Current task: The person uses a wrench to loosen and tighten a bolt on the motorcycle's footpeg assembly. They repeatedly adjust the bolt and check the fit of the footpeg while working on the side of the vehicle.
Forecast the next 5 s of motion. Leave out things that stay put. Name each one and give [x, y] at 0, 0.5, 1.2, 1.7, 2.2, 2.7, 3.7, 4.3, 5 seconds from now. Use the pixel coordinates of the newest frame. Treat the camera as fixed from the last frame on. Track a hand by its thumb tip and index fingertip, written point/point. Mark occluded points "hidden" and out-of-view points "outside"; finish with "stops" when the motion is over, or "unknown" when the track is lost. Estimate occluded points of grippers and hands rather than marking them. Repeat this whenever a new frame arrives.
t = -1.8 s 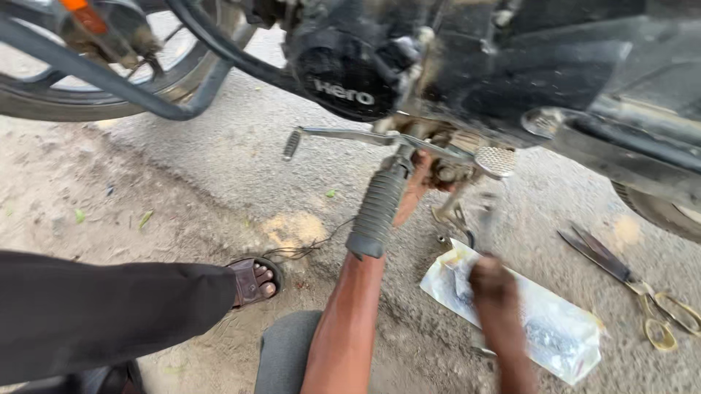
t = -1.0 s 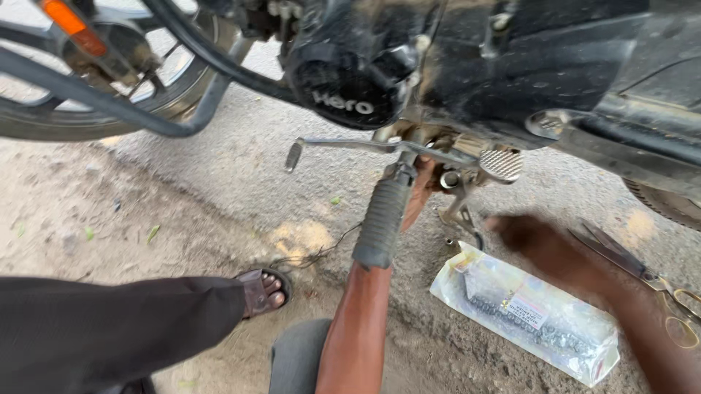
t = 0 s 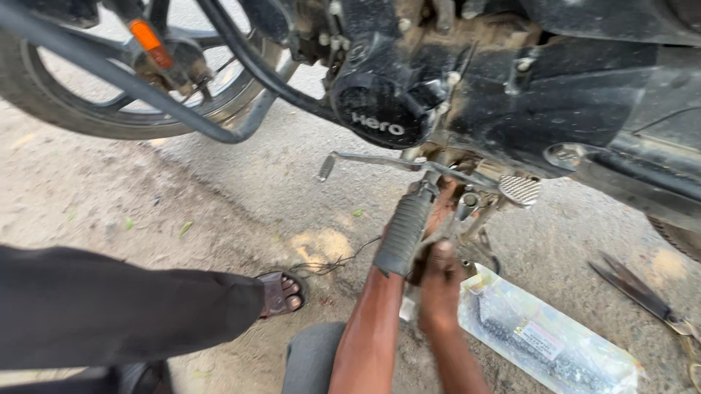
silver double-ended ring wrench: [438, 255] [547, 268] [445, 267] [461, 264] [534, 247] [465, 260] [494, 274] [483, 259] [449, 265]
left hand: [455, 189]/[456, 186] [452, 168]/[464, 174] [450, 184]/[454, 179] [444, 189]/[450, 177] [451, 182]/[454, 181] [448, 180]/[454, 177] [457, 181]/[459, 183] [453, 186]/[456, 183] [457, 183]/[447, 184]
right hand: [443, 243]/[422, 255] [516, 258]/[526, 262] [451, 251]/[434, 267] [464, 253]/[453, 270] [542, 256]/[559, 261] [471, 254]/[460, 279] [495, 267]/[486, 274] [478, 241]/[479, 258] [455, 259]/[440, 271]

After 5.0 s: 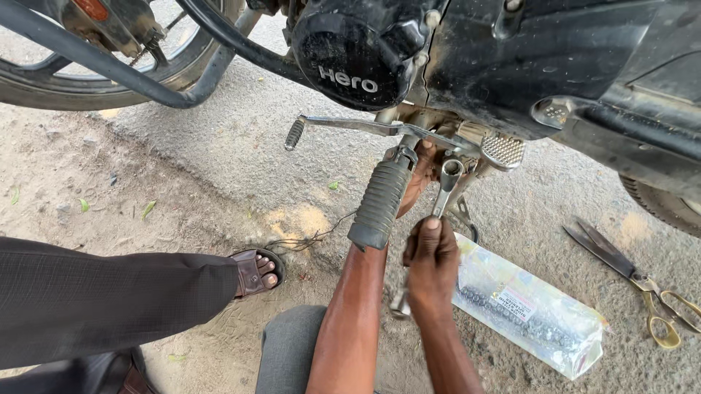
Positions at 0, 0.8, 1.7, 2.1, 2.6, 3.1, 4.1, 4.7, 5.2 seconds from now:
silver double-ended ring wrench: [428, 235] [499, 213] [420, 229] [433, 233] [517, 170] [440, 243] [519, 202] [437, 240] [416, 229]
left hand: [436, 151]/[425, 153] [418, 154]/[430, 147] [434, 148]/[429, 150] [432, 146]/[435, 146] [403, 146]/[422, 134] [423, 150]/[430, 143] [398, 142]/[426, 133] [429, 162]/[447, 156] [434, 148]/[429, 153]
right hand: [434, 229]/[419, 242] [484, 205]/[498, 223] [428, 217]/[408, 231] [433, 221]/[416, 237] [539, 190]/[558, 202] [445, 242]/[434, 253] [501, 210]/[503, 211] [441, 233]/[429, 246] [427, 218]/[409, 237]

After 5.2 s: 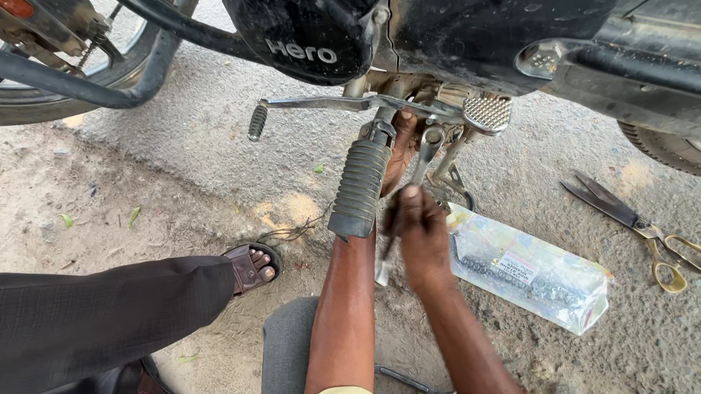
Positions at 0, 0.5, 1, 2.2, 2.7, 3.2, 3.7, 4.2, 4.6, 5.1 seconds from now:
silver double-ended ring wrench: [407, 205] [500, 172] [432, 213] [438, 224] [407, 201] [496, 238] [414, 206] [497, 185] [428, 216] [431, 209]
left hand: [417, 116]/[414, 122] [377, 126]/[406, 114] [401, 124]/[403, 118] [419, 123]/[415, 126] [416, 121]/[411, 124] [383, 123]/[409, 112] [421, 119]/[417, 124] [379, 123]/[400, 113] [412, 129]/[422, 113] [400, 112]/[415, 112]
right hand: [418, 192]/[401, 214] [482, 184]/[494, 194] [432, 205]/[422, 227] [442, 213]/[430, 227] [414, 177]/[397, 200] [497, 239]/[485, 235] [423, 200]/[407, 213] [496, 198]/[495, 201] [433, 207]/[423, 222] [421, 187]/[415, 201]

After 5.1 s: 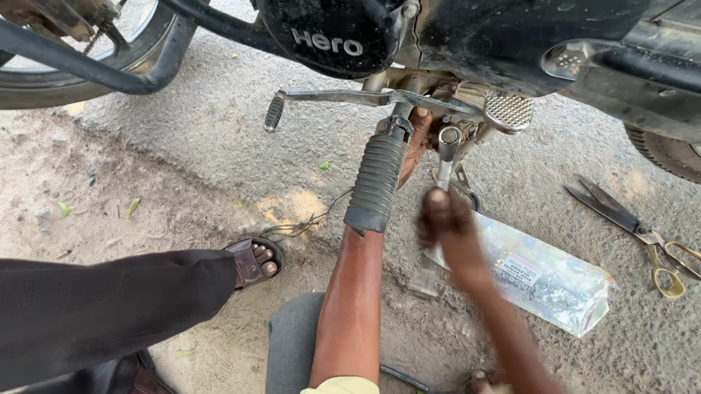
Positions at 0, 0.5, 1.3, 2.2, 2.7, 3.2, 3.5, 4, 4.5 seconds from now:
silver double-ended ring wrench: [438, 208] [476, 245] [450, 202] [410, 193] [550, 179] [436, 212] [408, 195] [500, 230] [409, 197]
left hand: [410, 111]/[423, 111] [411, 117]/[425, 112] [394, 115]/[418, 106] [409, 116]/[422, 113] [392, 116]/[420, 106] [390, 115]/[417, 109] [401, 120]/[411, 107] [392, 116]/[425, 111] [388, 120]/[416, 111]
right hand: [430, 186]/[422, 200] [472, 229]/[462, 249] [434, 183]/[433, 203] [426, 187]/[405, 200] [562, 185]/[556, 187] [437, 203]/[423, 220] [411, 183]/[394, 194] [492, 223]/[484, 209] [423, 184]/[403, 190]

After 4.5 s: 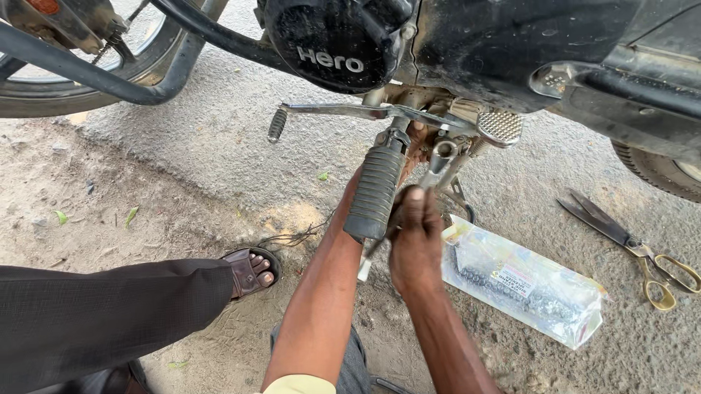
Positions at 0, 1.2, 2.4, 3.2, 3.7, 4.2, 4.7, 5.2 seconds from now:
silver double-ended ring wrench: [406, 208] [430, 226] [443, 224] [552, 145] [452, 232] [403, 208] [517, 154] [463, 218]
left hand: [386, 134]/[413, 125] [396, 136]/[421, 127] [396, 128]/[422, 125] [413, 131]/[420, 124] [403, 124]/[418, 122] [419, 127]/[425, 125] [421, 121]/[436, 115] [410, 127]/[425, 116]
right hand: [420, 195]/[400, 201] [436, 222]/[420, 229] [450, 220]/[438, 226] [490, 163]/[495, 173] [457, 222]/[444, 235] [420, 197]/[403, 208] [492, 171]/[499, 176] [464, 224]/[451, 212]

